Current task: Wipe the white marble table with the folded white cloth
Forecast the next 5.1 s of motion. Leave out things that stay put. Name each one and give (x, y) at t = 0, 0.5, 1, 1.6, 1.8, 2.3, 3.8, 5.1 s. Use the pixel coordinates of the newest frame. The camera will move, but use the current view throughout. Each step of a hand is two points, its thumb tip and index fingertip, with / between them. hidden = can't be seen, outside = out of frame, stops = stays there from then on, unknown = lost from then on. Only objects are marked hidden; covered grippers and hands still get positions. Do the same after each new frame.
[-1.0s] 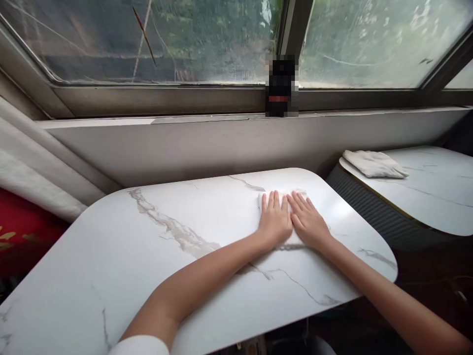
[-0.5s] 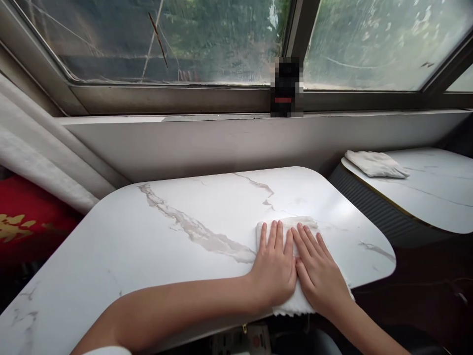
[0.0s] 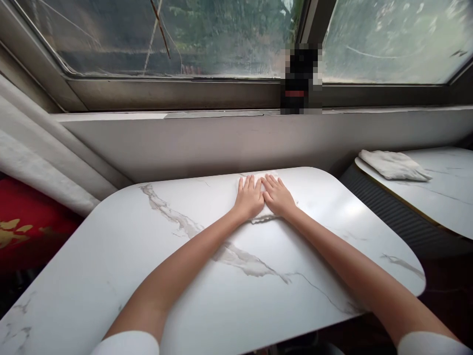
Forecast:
folded white cloth: (263, 199) (256, 185) (261, 240) (245, 284) (234, 233) (219, 188) (176, 215) (54, 347)
left hand: (262, 192)/(260, 179) (256, 179)/(254, 169) (258, 226)/(258, 208) (237, 264)/(236, 229) (230, 216)/(231, 200) (215, 175)/(219, 168) (173, 202)/(179, 189) (56, 312)/(81, 271)
right hand: (265, 191)/(262, 179) (260, 178)/(257, 168) (262, 227)/(259, 207) (251, 270)/(245, 237) (235, 226)/(233, 205) (219, 181)/(220, 168) (177, 203)/(178, 188) (38, 345)/(69, 282)

